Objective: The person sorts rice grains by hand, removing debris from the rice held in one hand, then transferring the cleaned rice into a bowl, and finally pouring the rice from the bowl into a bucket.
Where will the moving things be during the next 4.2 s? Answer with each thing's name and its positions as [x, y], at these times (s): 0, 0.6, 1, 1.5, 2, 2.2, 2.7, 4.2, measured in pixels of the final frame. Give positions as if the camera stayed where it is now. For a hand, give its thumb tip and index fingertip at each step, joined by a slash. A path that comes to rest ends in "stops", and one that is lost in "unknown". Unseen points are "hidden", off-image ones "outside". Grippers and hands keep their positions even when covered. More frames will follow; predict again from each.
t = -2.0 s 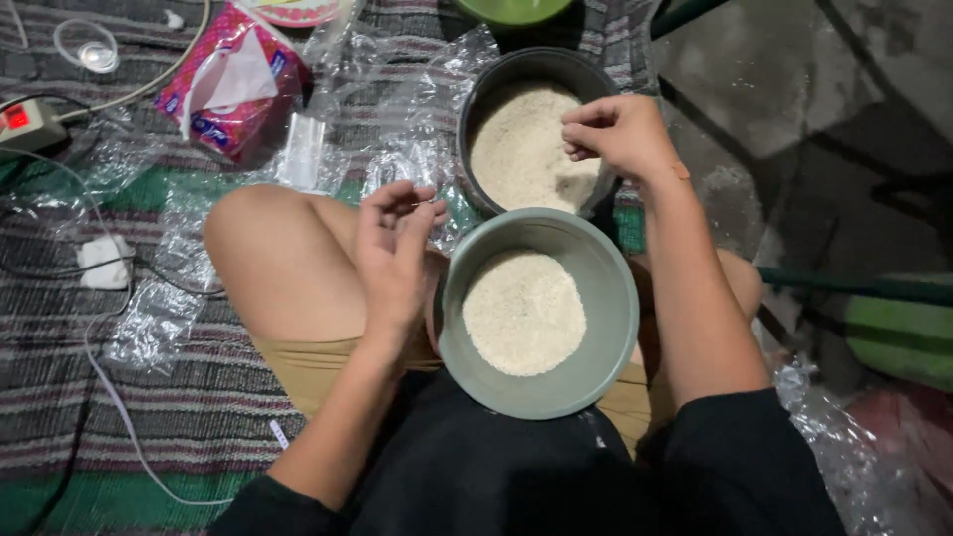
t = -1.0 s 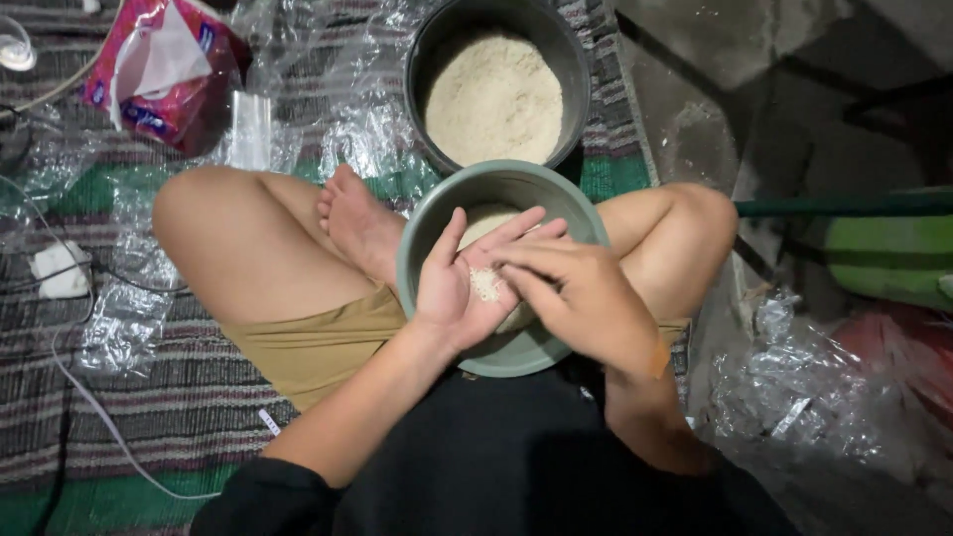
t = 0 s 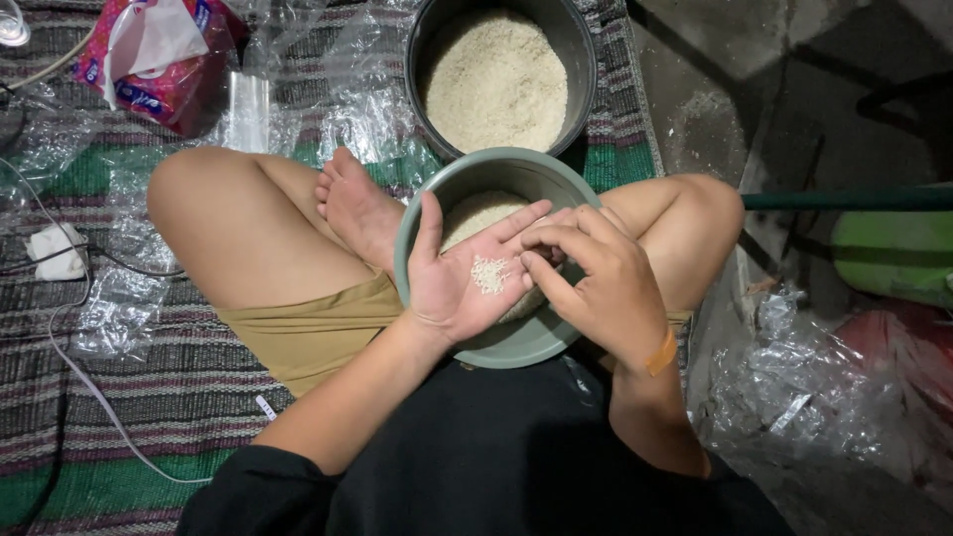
left hand: [406, 195]/[548, 200] [410, 194]/[548, 205] [395, 190]/[536, 195] [381, 190]/[539, 199] [388, 187]/[543, 197] [392, 187]/[545, 197] [534, 255]/[540, 251] [531, 257]/[544, 245]
right hand: [524, 256]/[522, 242] [522, 252]/[524, 241] [517, 252]/[518, 243] [509, 262]/[505, 249] [514, 258]/[513, 245] [516, 257]/[516, 241] [546, 248]/[544, 249] [589, 243]/[581, 247]

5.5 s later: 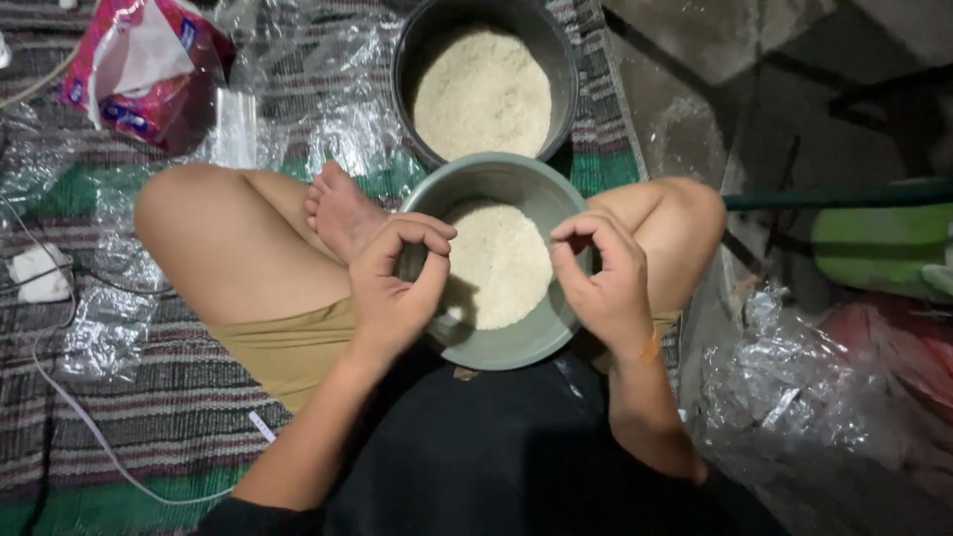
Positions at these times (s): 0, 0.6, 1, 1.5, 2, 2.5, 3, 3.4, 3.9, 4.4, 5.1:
left hand: [442, 244]/[444, 255] [462, 305]/[446, 323] [459, 303]/[440, 324] [460, 298]/[441, 319] [460, 295]/[442, 316] [459, 296]/[442, 314] [461, 297]/[441, 315] [462, 295]/[440, 315] [460, 295]/[440, 317] [454, 303]/[433, 324] [455, 303]/[434, 324]
right hand: [555, 238]/[554, 237] [525, 230]/[516, 221] [501, 226]/[476, 210] [507, 227]/[473, 200] [507, 227]/[465, 194] [500, 235]/[461, 228] [497, 232]/[472, 226] [492, 232]/[473, 234] [480, 272]/[483, 257] [476, 249]/[477, 241] [467, 277]/[470, 264]

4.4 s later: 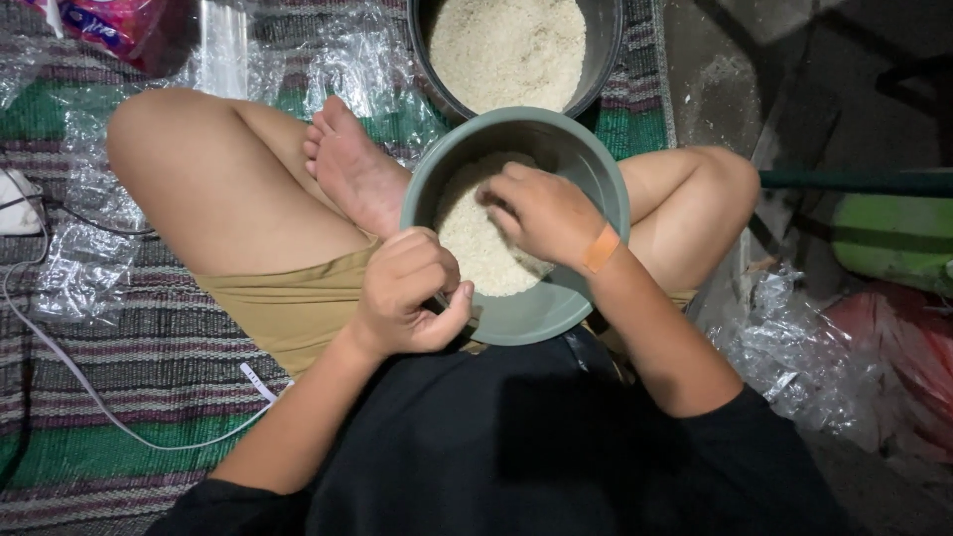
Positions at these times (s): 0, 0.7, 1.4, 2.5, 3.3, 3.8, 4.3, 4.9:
left hand: [474, 276]/[448, 296] [475, 276]/[450, 296] [477, 275]/[452, 295] [498, 160]/[539, 143] [451, 157]/[548, 157] [434, 157]/[551, 152] stops
right hand: [492, 213]/[494, 204] [479, 242]/[483, 228] [474, 243]/[481, 230] [513, 231]/[514, 226] [503, 244]/[510, 239] [498, 246]/[503, 238] [506, 244]/[512, 231] [508, 242]/[505, 233]

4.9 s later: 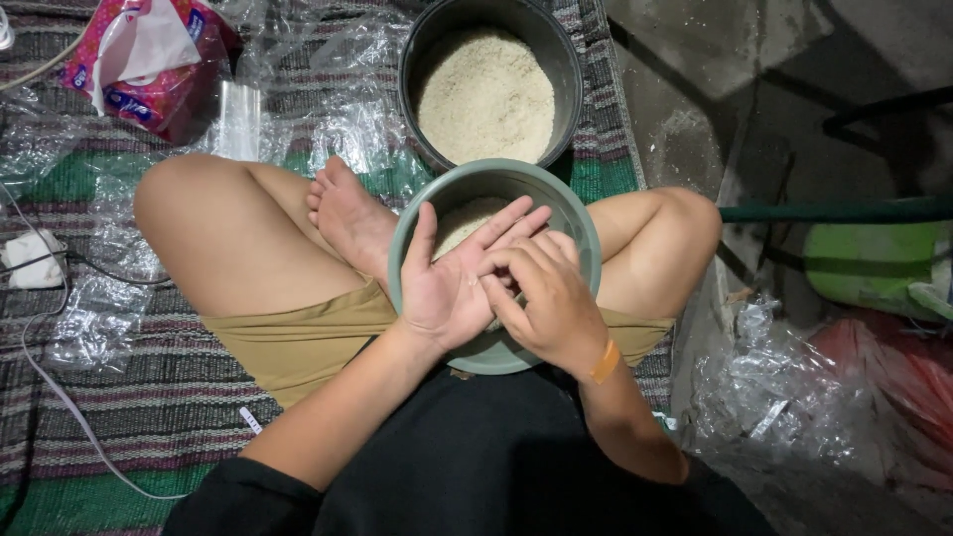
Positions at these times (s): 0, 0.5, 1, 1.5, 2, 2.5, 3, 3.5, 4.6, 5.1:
left hand: [416, 204]/[526, 198] [528, 280]/[521, 253] [504, 276]/[507, 262] [499, 291]/[503, 278] [498, 286]/[502, 277] [497, 283]/[501, 276] [493, 278]/[498, 270] [494, 278]/[498, 270] [492, 282]/[498, 271] [409, 193]/[497, 181]
right hand: [483, 277]/[480, 269] [570, 248]/[567, 243] [597, 158]/[593, 146] [509, 125]/[498, 82] [463, 102]/[447, 83] [477, 99]/[465, 81] [538, 49]/[511, 34] [493, 94]/[489, 87] [500, 90]/[499, 88] [459, 248]/[467, 242]

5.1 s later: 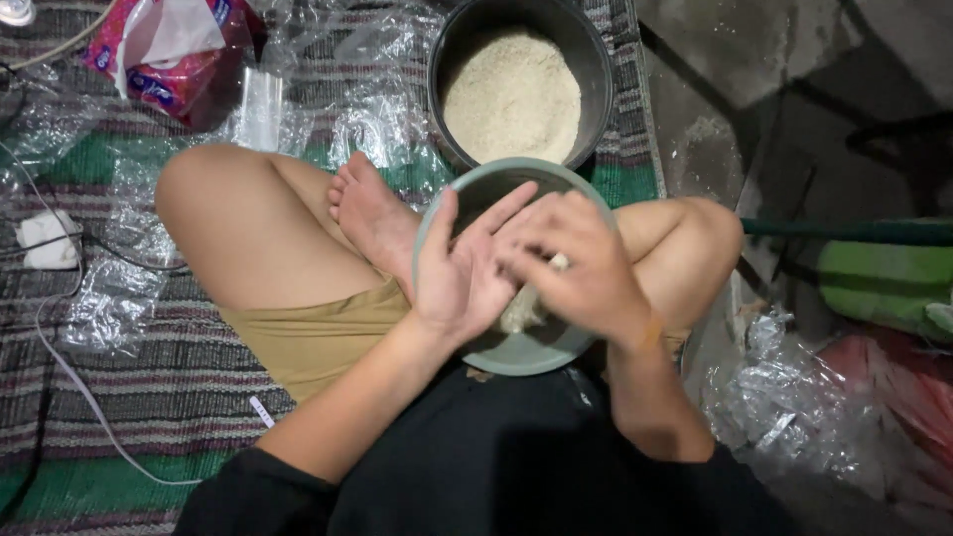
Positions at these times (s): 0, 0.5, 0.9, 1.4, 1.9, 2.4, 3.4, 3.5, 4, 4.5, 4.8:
pinch of white rice grains: hidden hidden hidden hidden hidden [509, 114] [490, 281] [490, 286] [489, 293] [493, 294] [496, 295]
left hand: [444, 196]/[531, 187] [406, 213]/[551, 204] [403, 209]/[536, 194] [552, 303]/[554, 259] [537, 300]/[549, 279] [536, 295]/[547, 276] [424, 203]/[543, 209] [422, 207]/[544, 213] [417, 215]/[549, 215] [422, 218]/[556, 221] [422, 218]/[553, 222]
right hand: [492, 255]/[501, 249] [523, 286]/[520, 268] [521, 288]/[519, 272] [609, 176]/[609, 168] [520, 114]/[511, 85] [512, 118]/[503, 112] [526, 277]/[513, 265] [538, 277]/[527, 261] [498, 292]/[497, 272] [499, 290]/[503, 261] [514, 281]/[515, 265]

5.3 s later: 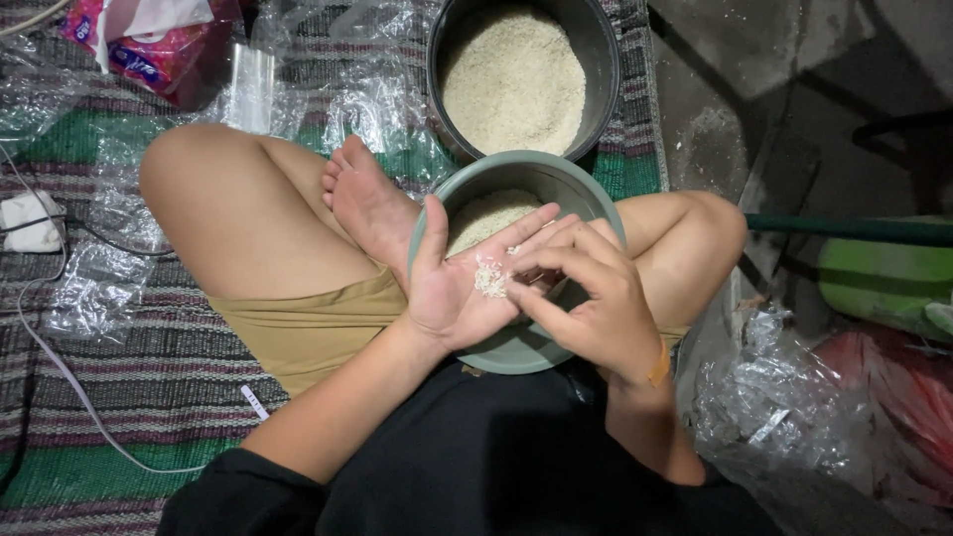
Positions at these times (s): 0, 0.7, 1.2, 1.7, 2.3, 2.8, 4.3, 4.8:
left hand: [411, 197]/[554, 205] [409, 194]/[554, 204] [408, 196]/[553, 204] [412, 196]/[551, 203] [434, 191]/[552, 195] [539, 273]/[540, 222] [524, 310]/[524, 306] [528, 308]/[524, 298]
right hand: [503, 286]/[509, 264] [509, 281]/[513, 264] [515, 288]/[516, 280] [503, 285]/[507, 280] [515, 277]/[529, 277] [603, 251]/[594, 270] [604, 257]/[601, 255] [630, 257]/[632, 253]

